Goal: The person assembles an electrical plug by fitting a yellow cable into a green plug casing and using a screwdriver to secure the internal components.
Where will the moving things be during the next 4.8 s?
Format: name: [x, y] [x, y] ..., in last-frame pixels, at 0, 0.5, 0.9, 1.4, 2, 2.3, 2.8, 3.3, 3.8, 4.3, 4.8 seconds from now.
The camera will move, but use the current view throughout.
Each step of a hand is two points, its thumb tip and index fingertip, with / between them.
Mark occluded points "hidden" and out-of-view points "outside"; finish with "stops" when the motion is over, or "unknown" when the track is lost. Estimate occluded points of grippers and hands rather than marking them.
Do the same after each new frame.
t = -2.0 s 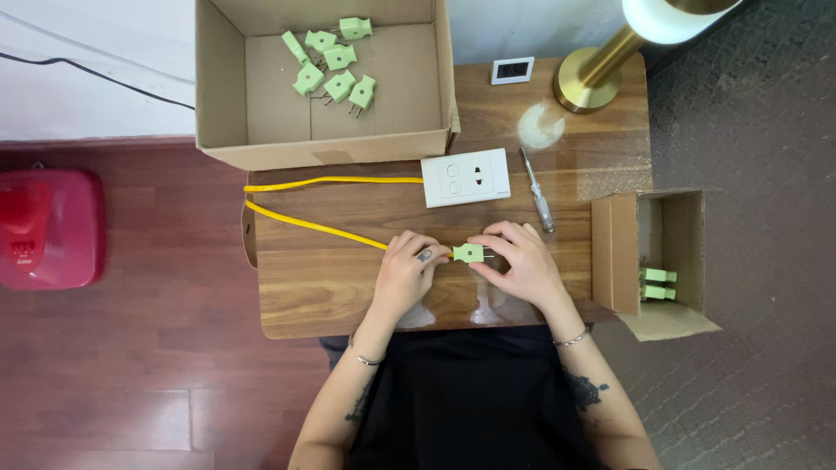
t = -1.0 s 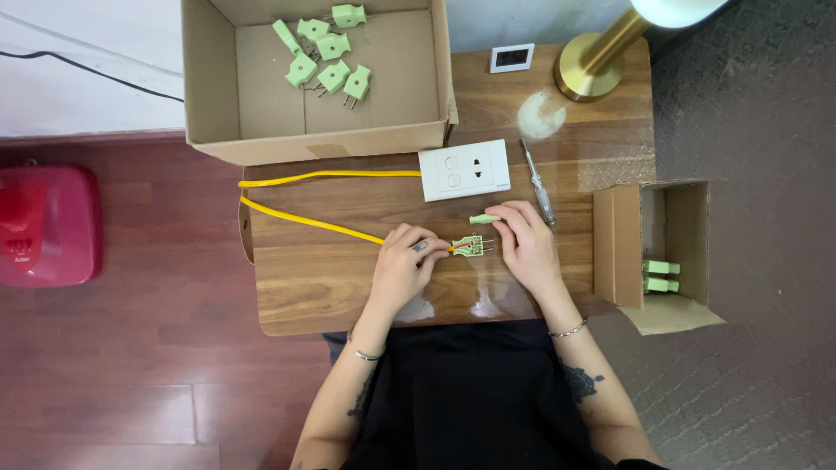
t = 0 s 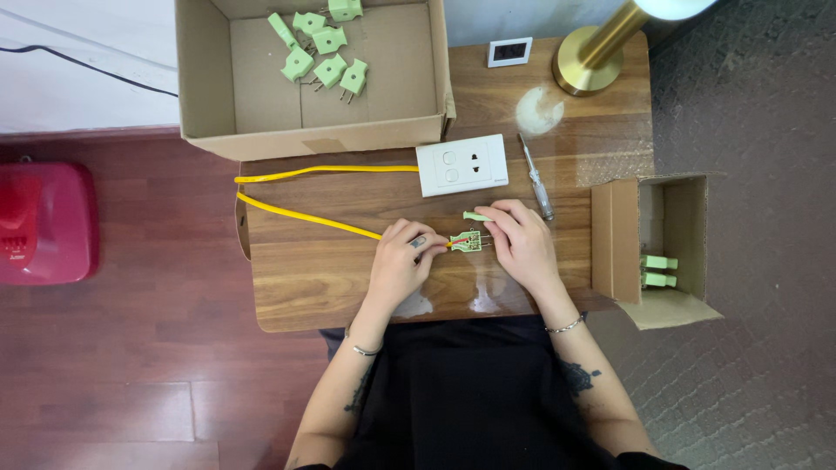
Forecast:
left hand: [445, 245]/[444, 246] [445, 245]/[444, 247] [445, 246]/[444, 247] [446, 246]/[445, 246] [445, 246]/[445, 246] [444, 245]/[445, 245] [445, 246]/[445, 246] [445, 245]/[445, 247] [442, 248]/[446, 247] [425, 254]/[438, 251] [424, 254]/[444, 250]
right hand: [488, 220]/[477, 211] [489, 218]/[479, 209] [495, 219]/[487, 213] [485, 236]/[488, 236] [493, 231]/[492, 231] [498, 229]/[496, 229] [494, 234]/[492, 231] [487, 247]/[486, 245] [495, 235]/[496, 237] [495, 234]/[497, 236] [477, 248]/[478, 233]

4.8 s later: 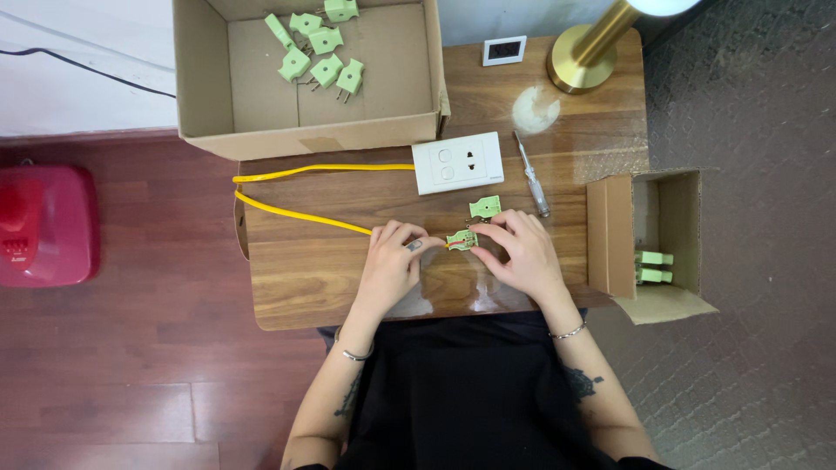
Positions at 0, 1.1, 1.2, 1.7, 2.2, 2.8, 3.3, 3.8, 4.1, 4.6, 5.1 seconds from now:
left hand: [420, 251]/[440, 247] [433, 214]/[443, 209] [429, 213]/[439, 208] [459, 246]/[458, 225] stops
right hand: [472, 245]/[474, 230] [471, 246]/[473, 229] [472, 245]/[473, 229] [472, 247]/[473, 230] [495, 232]/[493, 230] [491, 232]/[491, 231] [492, 230]/[493, 231] [482, 239]/[483, 239] [482, 241]/[483, 241] [501, 221]/[501, 222] [495, 225]/[498, 227]

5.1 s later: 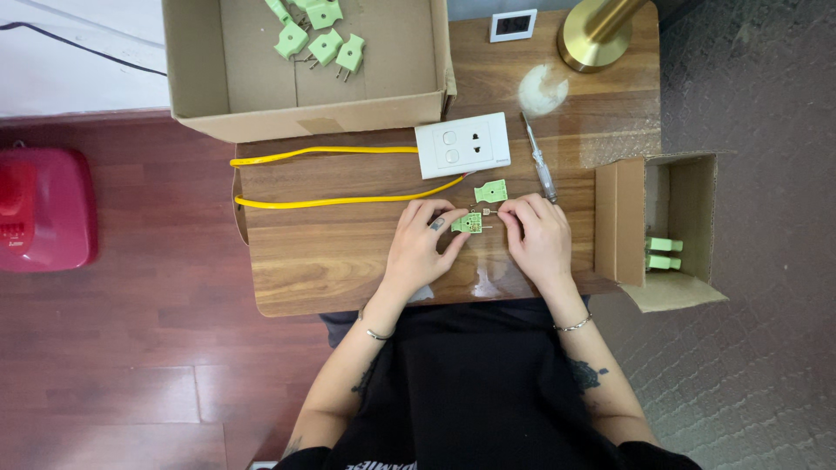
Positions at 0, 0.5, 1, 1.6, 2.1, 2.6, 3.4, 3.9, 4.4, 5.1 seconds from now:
green plug cover half: [491, 192] [491, 192] [491, 192] [490, 192] [495, 198] [495, 195] [499, 198] [472, 222] [469, 224] [468, 230]
right hand: [501, 211]/[503, 213] [486, 218]/[491, 219] [479, 225]/[480, 220] [493, 207]/[487, 196] [496, 208]/[496, 195] [506, 199]/[501, 183] [496, 211]/[505, 188] [474, 232]/[475, 210] [471, 232]/[470, 212] [471, 234]/[468, 220]

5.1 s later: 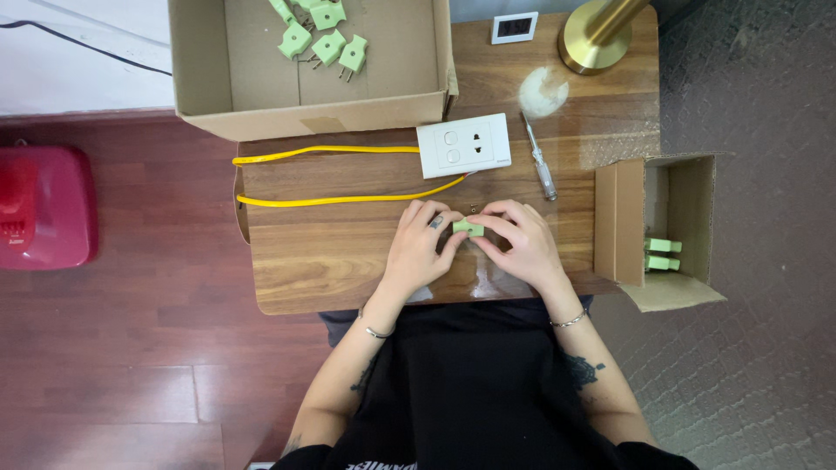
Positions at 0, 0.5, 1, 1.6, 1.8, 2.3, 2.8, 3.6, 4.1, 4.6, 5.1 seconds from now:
left hand: [464, 233]/[461, 220] [464, 234]/[464, 223] [464, 242]/[469, 216] [458, 239]/[456, 218] [437, 228]/[450, 215] [447, 220]/[446, 217] [448, 220]/[446, 214] [466, 229]/[466, 225] [466, 231]/[467, 221] [464, 232]/[468, 221] [456, 231]/[468, 223]
right hand: [472, 233]/[469, 219] [478, 229]/[479, 218] [485, 224]/[486, 221] [471, 235]/[477, 216] stops

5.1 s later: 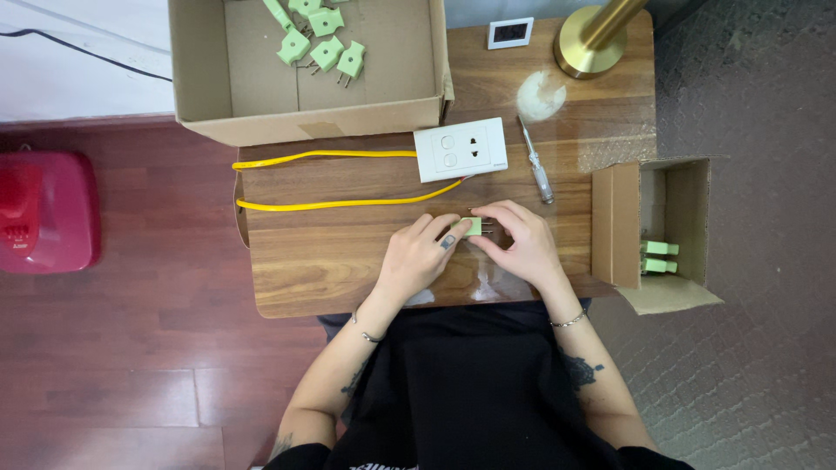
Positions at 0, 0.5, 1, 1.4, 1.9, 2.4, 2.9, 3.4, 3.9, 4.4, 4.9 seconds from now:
green plug cover half: [473, 227] [471, 216] [458, 202] [460, 201] stops
green plug base half: [473, 226] [469, 214] [458, 205] stops
clear-handled screwdriver: [536, 161] [536, 161] [536, 161] [536, 161] [536, 161] [536, 161] [536, 161] [533, 162] [542, 206] [503, 231] [501, 231]
left hand: [454, 235]/[465, 227] [467, 231]/[466, 212] [458, 215]/[458, 203] [458, 213]/[458, 201] [459, 213]/[459, 203] stops
right hand: [471, 237]/[473, 214] [496, 213]/[490, 201] [479, 211]/[475, 209] [475, 211]/[473, 212] [483, 201]/[480, 204] [468, 206]/[466, 209] [490, 196]/[486, 194] [534, 183]/[547, 177] [550, 220]/[553, 213] [515, 242]/[512, 237] [510, 242]/[508, 236]

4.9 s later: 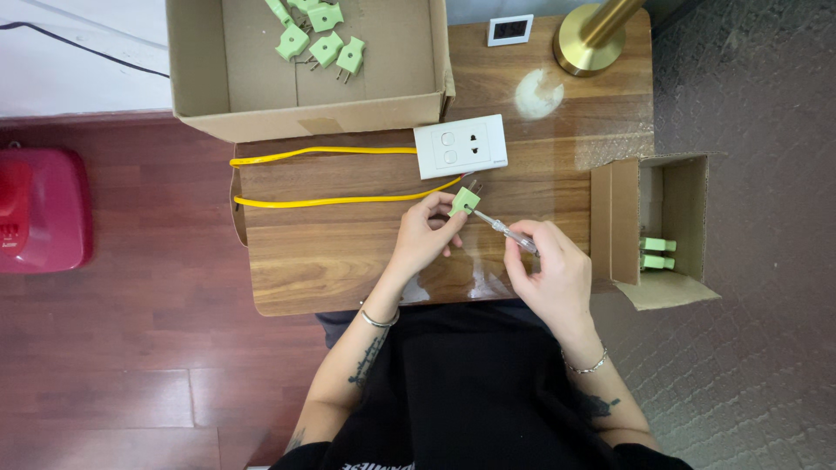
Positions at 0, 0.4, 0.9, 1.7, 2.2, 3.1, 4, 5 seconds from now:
right hand: [512, 239]/[510, 233] [507, 242]/[511, 226] [505, 238]/[510, 218] [506, 242]/[507, 224] [511, 235]/[515, 223] [514, 231]/[516, 225] [512, 230]/[516, 222] [508, 231]/[510, 214]

